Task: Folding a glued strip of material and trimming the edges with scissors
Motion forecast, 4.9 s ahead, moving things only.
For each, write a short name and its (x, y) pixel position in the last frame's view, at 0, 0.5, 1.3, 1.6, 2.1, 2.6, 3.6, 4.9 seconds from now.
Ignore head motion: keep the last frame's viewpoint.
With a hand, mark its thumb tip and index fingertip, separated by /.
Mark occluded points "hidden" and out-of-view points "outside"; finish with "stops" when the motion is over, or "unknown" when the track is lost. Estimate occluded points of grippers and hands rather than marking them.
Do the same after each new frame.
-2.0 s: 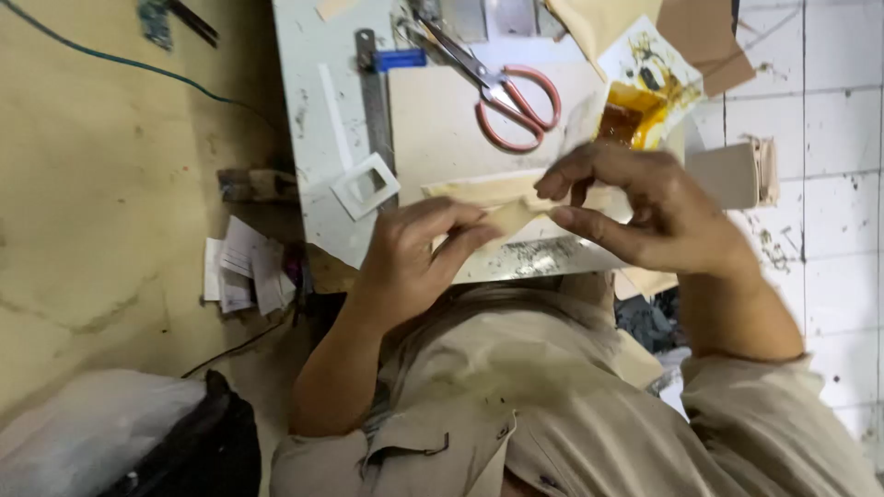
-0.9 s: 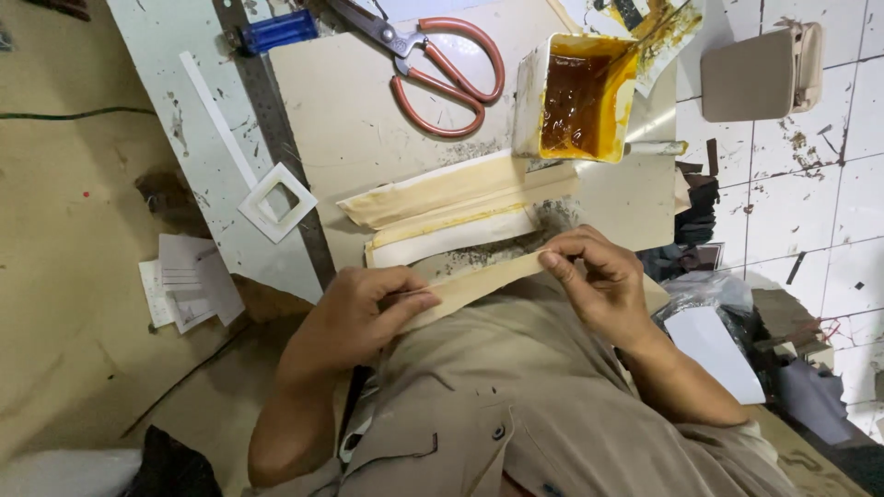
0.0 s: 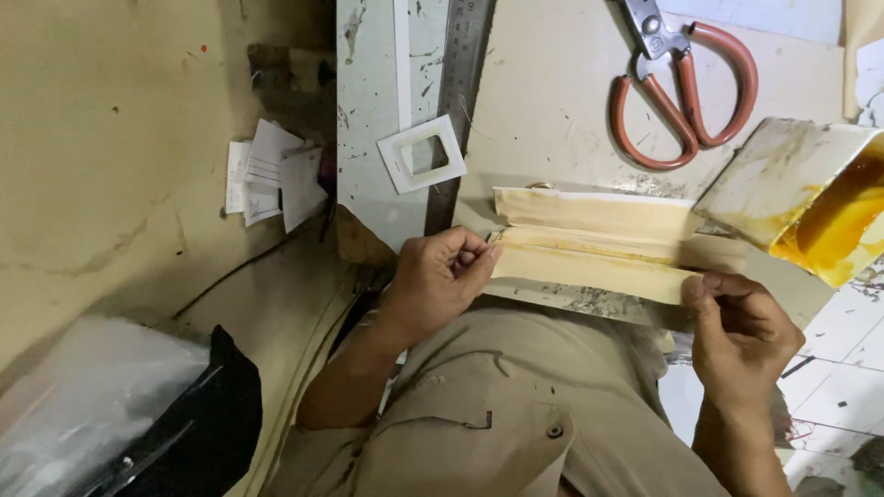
left hand: (498, 252)/(481, 271) (497, 243)/(481, 261) (495, 239)/(476, 259) (496, 237)/(477, 260) (489, 233)/(470, 247) (502, 265)/(498, 235) (519, 268)/(501, 232) (519, 267)/(521, 232)
right hand: (698, 281)/(705, 284) (696, 278)/(706, 282) (696, 272)/(706, 278) (701, 269)/(706, 280) (701, 265)/(707, 273) (704, 268)/(708, 275) (702, 263)/(707, 270) (691, 266)/(690, 276)

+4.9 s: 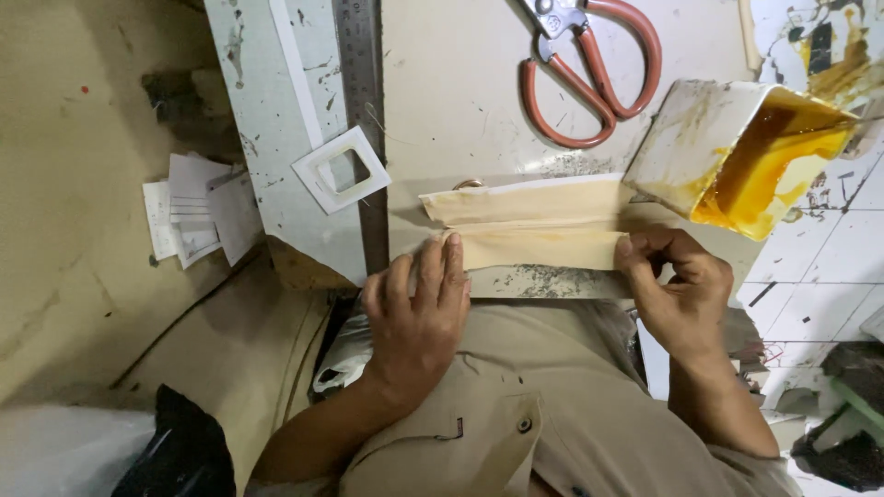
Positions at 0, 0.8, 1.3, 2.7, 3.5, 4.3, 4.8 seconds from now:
narrow beige fabric strip: (536, 248) (533, 247) (532, 245) (535, 243) (550, 247) stops
left hand: (463, 270)/(455, 238) (492, 280)/(495, 244) (488, 279)/(492, 240) (560, 279)/(571, 237) (598, 278)/(617, 241) (597, 277)/(621, 248) (595, 280)/(617, 253)
right hand: (630, 240)/(631, 250) (630, 236)/(634, 246) (632, 236)/(638, 247) (629, 233)/(647, 255) (641, 253)/(657, 271) (649, 267)/(646, 267) (642, 274)/(631, 240)

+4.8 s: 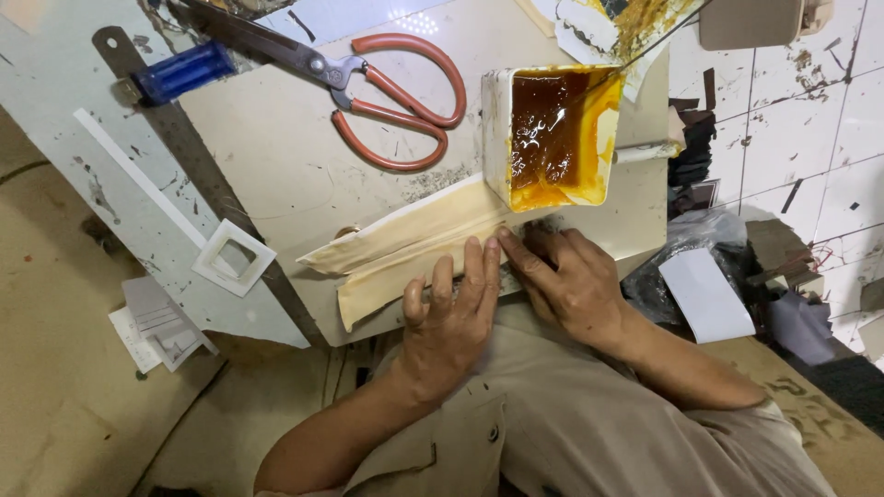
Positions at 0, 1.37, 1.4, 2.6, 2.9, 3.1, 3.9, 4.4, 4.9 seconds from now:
narrow beige fabric strip: (427, 268) (434, 269) (436, 269) (426, 269) (422, 271) (421, 272) (413, 276) (414, 280) (410, 290)
left hand: (485, 280)/(494, 249) (503, 276)/(502, 245) (505, 276)/(506, 245) (525, 294)/(513, 262) (509, 289)/(491, 257) (507, 291)/(489, 255) (471, 284)/(467, 258) (475, 295)/(467, 264) (453, 276)/(453, 261)
right hand: (524, 261)/(495, 235) (547, 263)/(538, 258) (547, 266)/(537, 260) (528, 271)/(508, 238) (524, 282)/(490, 239) (520, 277)/(492, 234) (503, 273)/(489, 237) (506, 263)/(488, 249) (505, 279)/(477, 265)

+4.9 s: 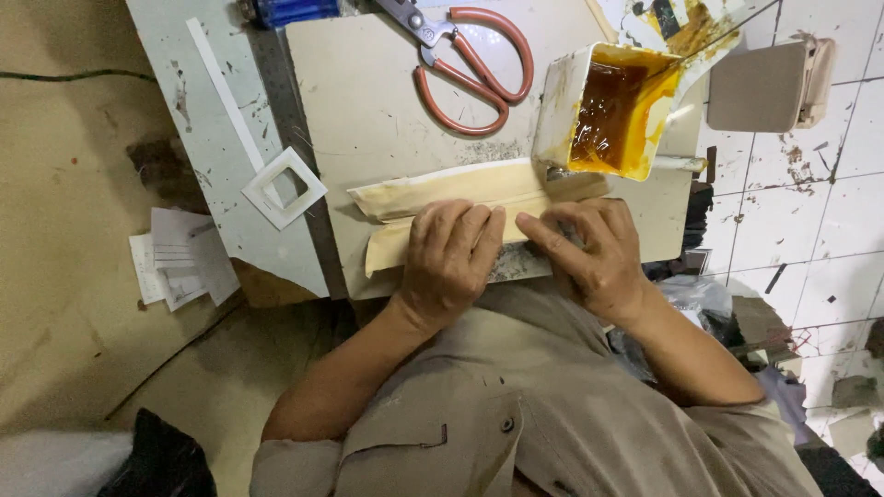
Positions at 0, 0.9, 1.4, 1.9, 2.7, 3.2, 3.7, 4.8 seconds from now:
narrow beige fabric strip: (454, 233) (437, 234) (437, 233) (438, 232) (430, 235) (422, 242) (404, 249) (384, 256)
beige fabric panel with zipper: (452, 199) (438, 203) (438, 200) (438, 200) (436, 203) (436, 206) (431, 209) (442, 206)
left hand: (498, 224)/(501, 210) (507, 267)/(501, 235) (507, 266)/(499, 234) (499, 267)/(487, 235) (444, 271)/(423, 238) (379, 275)/(363, 255) (330, 271)/(322, 271) (308, 279)/(302, 282)
right hand: (545, 236)/(521, 219) (505, 258)/(500, 219) (503, 253)/(495, 213) (500, 264)/(492, 220) (431, 273)/(423, 228) (401, 283)/(387, 236) (361, 284)/(344, 246) (362, 285)/(335, 249)

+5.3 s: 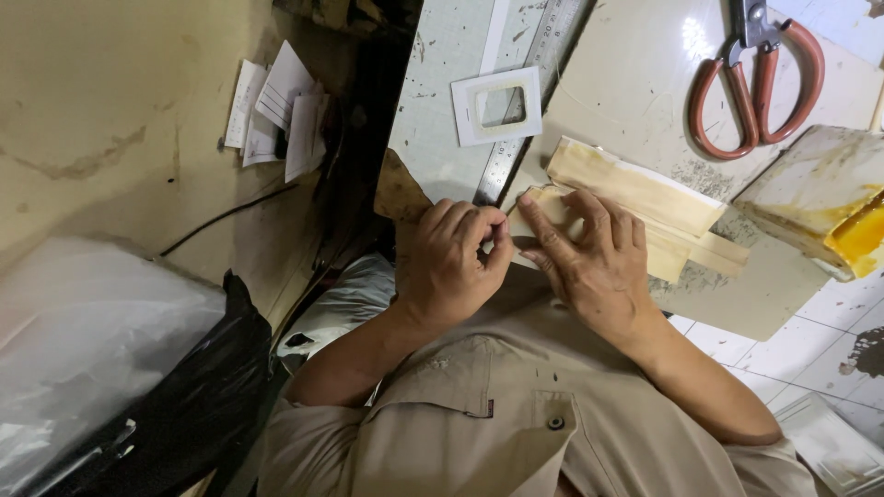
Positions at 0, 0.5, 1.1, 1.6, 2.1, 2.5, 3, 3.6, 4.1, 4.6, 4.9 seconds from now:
narrow beige fabric strip: (597, 236) (597, 235) (604, 230) (608, 228) (609, 230) (610, 233) (619, 235) (620, 238) (621, 237) (625, 238) (632, 239)
left hand: (497, 223)/(500, 222) (493, 241)/(498, 227) (508, 245)/(514, 226) (517, 245)/(518, 225) (527, 242)/(528, 214) (526, 255)/(524, 223) (530, 237)/(553, 201) (526, 208)/(540, 183) (541, 199)/(546, 192) (539, 200)/(540, 194) (526, 205)/(538, 195)
right hand: (525, 250)/(524, 201) (516, 263)/(514, 213) (532, 238)/(535, 187) (536, 236)/(539, 191) (535, 239)/(539, 193) (569, 253)/(589, 211) (542, 249)/(553, 203) (545, 246)/(554, 204) (552, 241)/(557, 204) (560, 241)/(570, 206) (562, 247)/(575, 205)

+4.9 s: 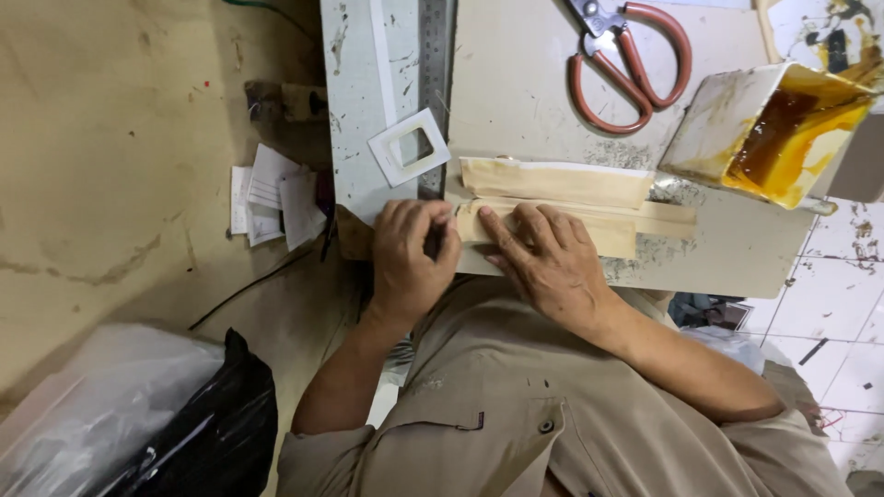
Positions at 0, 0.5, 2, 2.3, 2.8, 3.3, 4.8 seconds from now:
left hand: (447, 223)/(450, 213) (461, 255)/(461, 240) (560, 257)/(583, 222) (591, 265)/(615, 229) (598, 263)/(613, 225) (592, 265)/(606, 228) (530, 246)/(530, 212)
right hand: (488, 252)/(485, 213) (473, 243)/(461, 210) (598, 278)/(622, 227) (616, 277)/(634, 227) (599, 273)/(617, 228) (597, 267)/(610, 222) (548, 249)/(548, 217)

